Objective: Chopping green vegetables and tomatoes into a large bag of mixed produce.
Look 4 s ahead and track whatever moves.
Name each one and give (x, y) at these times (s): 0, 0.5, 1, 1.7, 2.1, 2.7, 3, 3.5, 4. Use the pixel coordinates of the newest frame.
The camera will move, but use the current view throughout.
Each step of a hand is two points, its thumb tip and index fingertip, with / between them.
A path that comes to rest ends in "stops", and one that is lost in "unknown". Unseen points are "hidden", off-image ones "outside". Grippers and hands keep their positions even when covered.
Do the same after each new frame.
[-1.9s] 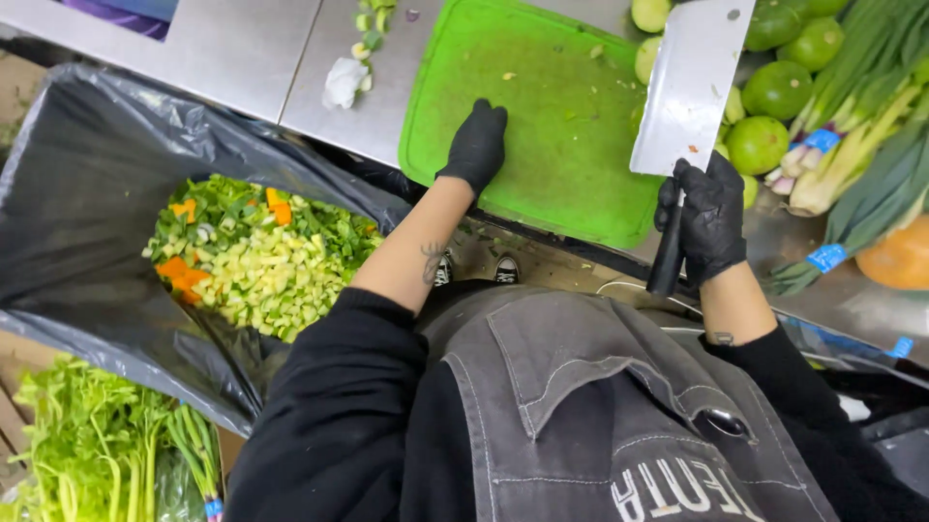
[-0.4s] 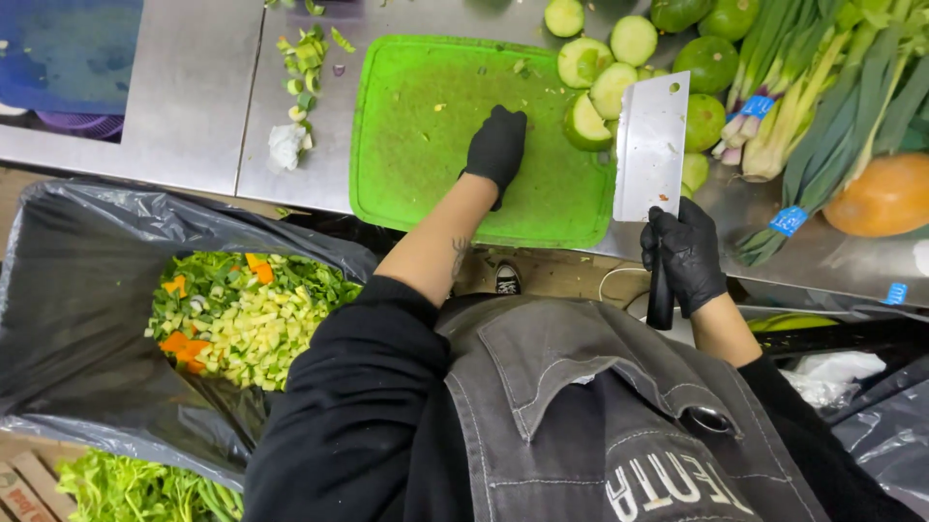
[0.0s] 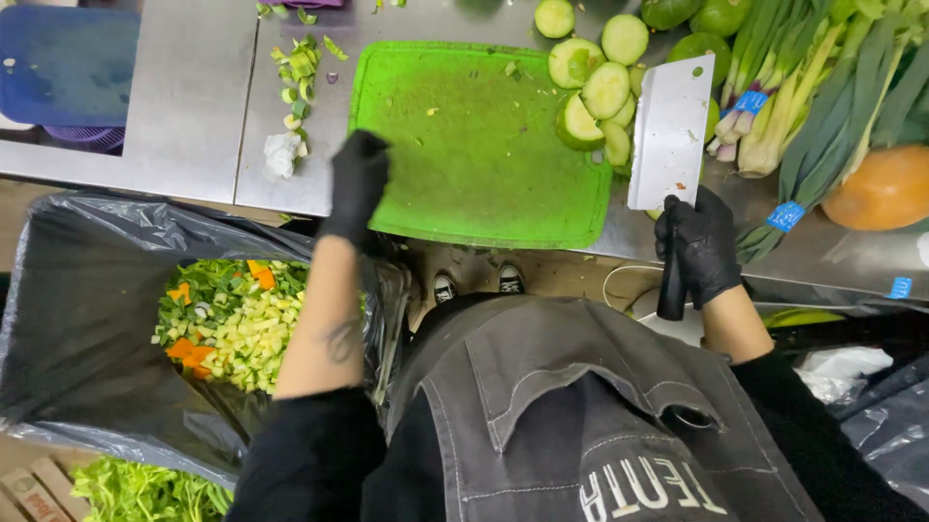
cleaver with black handle: (671, 142) (655, 130) (765, 179) (653, 153) (550, 150) (525, 152) (528, 123) (508, 156) (499, 164)
cut chunk of green zucchini: (579, 123) (579, 123) (595, 130) (500, 168) (496, 163) (501, 159) (502, 159) (499, 165) (495, 165)
left hand: (382, 156)/(381, 150) (300, 230)/(293, 210) (573, 130)/(598, 113) (508, 177)/(487, 154) (504, 179)/(481, 150) (497, 186)/(492, 159) (496, 185)/(488, 166) (498, 185)/(481, 179) (489, 191)/(477, 187)
right hand: (667, 200)/(662, 200) (654, 192)/(653, 193) (738, 238)/(737, 238) (658, 219)/(658, 218) (583, 201)/(593, 199) (559, 191)/(570, 187) (557, 181)/(569, 180) (542, 204)/(552, 195) (537, 212)/(546, 203)

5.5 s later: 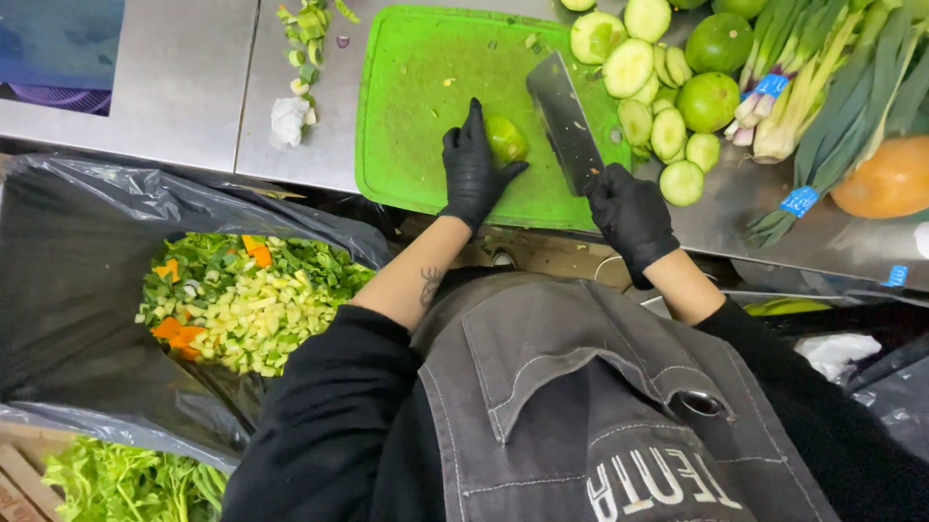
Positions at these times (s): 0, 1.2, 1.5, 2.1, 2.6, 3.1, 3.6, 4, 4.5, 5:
cleaver with black handle: (568, 128) (506, 126) (510, 140) (509, 94) (585, 114) (501, 150) (493, 147) (470, 139) (483, 141) (477, 146)
cut chunk of green zucchini: (504, 141) (497, 145) (497, 146) (498, 139) (502, 143) (479, 156) stops
left hand: (522, 167)/(472, 103) (508, 169)/(473, 126) (508, 168)/(474, 128) (509, 172)/(471, 126) (518, 161)/(491, 114) (490, 182)/(450, 143) (487, 180)/(455, 145) (488, 181)/(457, 144) (487, 179)/(453, 146) (484, 178)/(457, 157)
right hand: (592, 186)/(602, 188) (546, 183)/(555, 170) (546, 194)/(556, 181) (545, 160)/(556, 154) (606, 175)/(616, 176) (543, 200)/(555, 193) (535, 201)/(545, 188) (508, 182)/(517, 172) (529, 197)/(538, 184) (521, 199)/(531, 185)

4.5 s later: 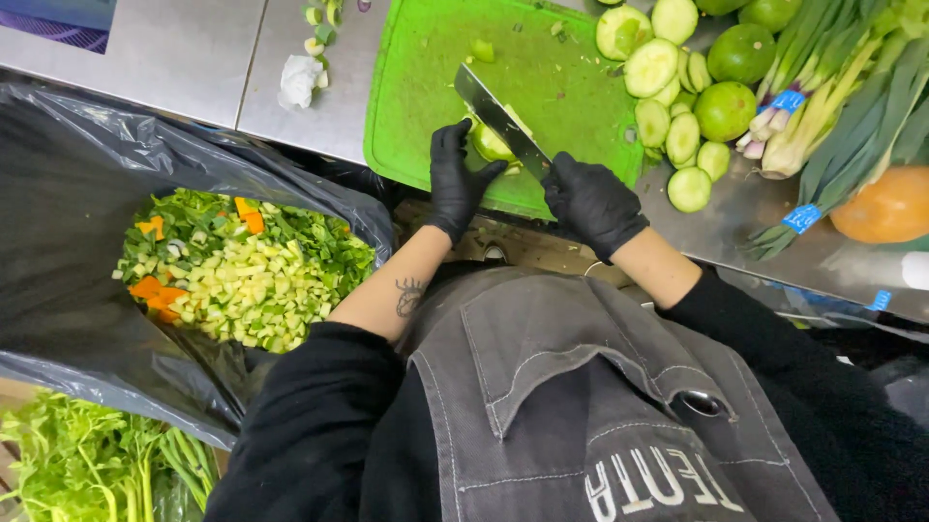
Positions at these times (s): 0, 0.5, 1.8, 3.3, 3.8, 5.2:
cleaver with black handle: (505, 123) (496, 128) (585, 128) (516, 119) (315, 90) (653, 108)
cut chunk of green zucchini: (493, 141) (497, 140) (505, 135) (510, 115) (335, 127) hidden
left hand: (501, 164)/(470, 125) (498, 162)/(473, 137) (486, 108)/(445, 63) (531, 127)/(497, 86) (371, 123)/(285, 95) (460, 98)/(458, 92)
right hand: (546, 185)/(556, 174) (535, 187)/(547, 174) (601, 177)/(611, 185) (517, 177)/(513, 180) (403, 189)/(398, 170) (649, 164)/(642, 162)

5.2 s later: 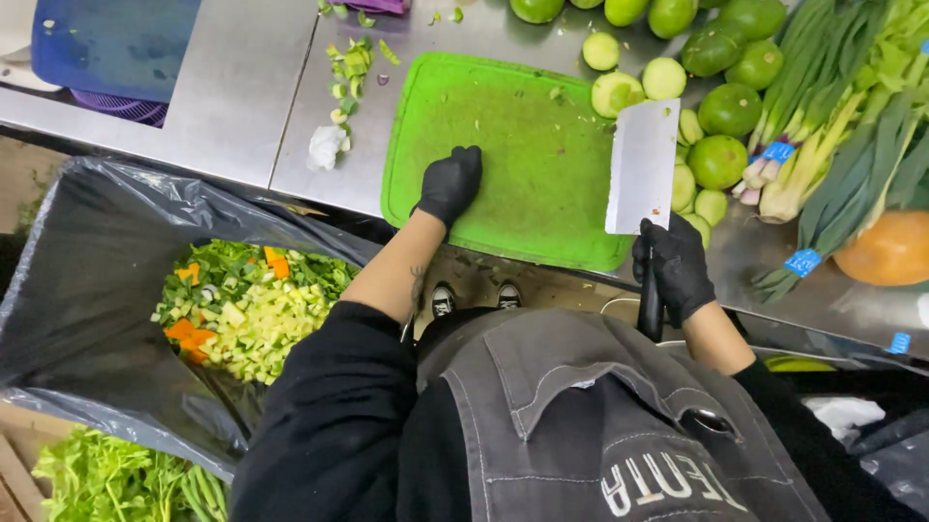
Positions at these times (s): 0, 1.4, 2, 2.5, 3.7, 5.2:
cleaver with black handle: (643, 174) (633, 226) (596, 190) (630, 208) (558, 178) (617, 150)
round green zucchini: (536, 6) outside outside (540, 54) (539, 190) (500, 183)
round zucchini end slice: hidden hidden hidden hidden (582, 168) (636, 130)
left hand: (472, 165)/(470, 160) (547, 16)/outside (552, 8)/outside (543, 90)/(517, 13) (546, 218)/(527, 166) (483, 182)/(469, 188)
right hand: (644, 223)/(637, 221) (637, 280)/(636, 283) (600, 249)/(602, 252) (632, 275)/(632, 272) (581, 234)/(587, 230) (622, 200)/(633, 202)

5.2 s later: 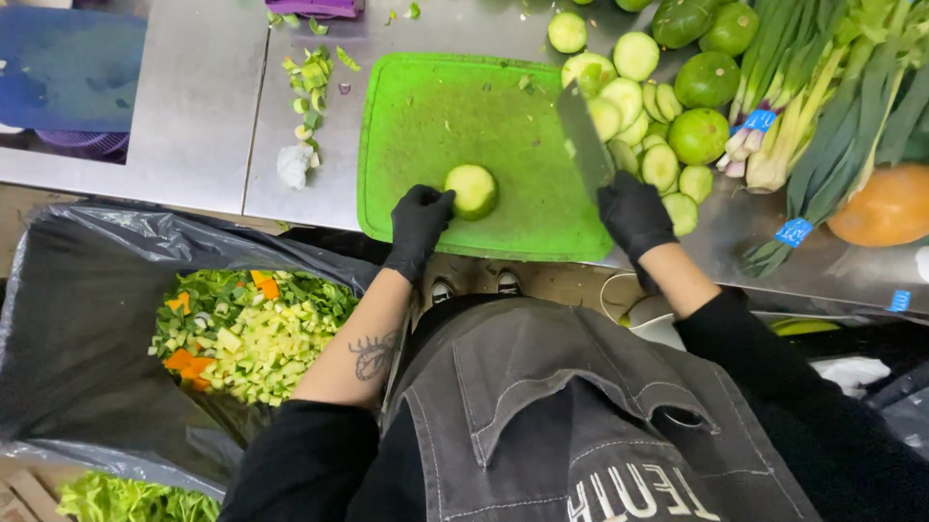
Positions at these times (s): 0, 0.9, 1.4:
cleaver with black handle: (586, 141) (527, 145) (512, 169)
round green zucchini: (470, 191) (483, 186) (490, 183)
round zucchini end slice: (604, 117) (574, 131) (574, 131)
left hand: (453, 192)/(441, 200) (502, 173)/(488, 168) (485, 204)/(471, 191)
right hand: (598, 192)/(610, 192) (549, 190)/(559, 188) (545, 216)/(555, 213)

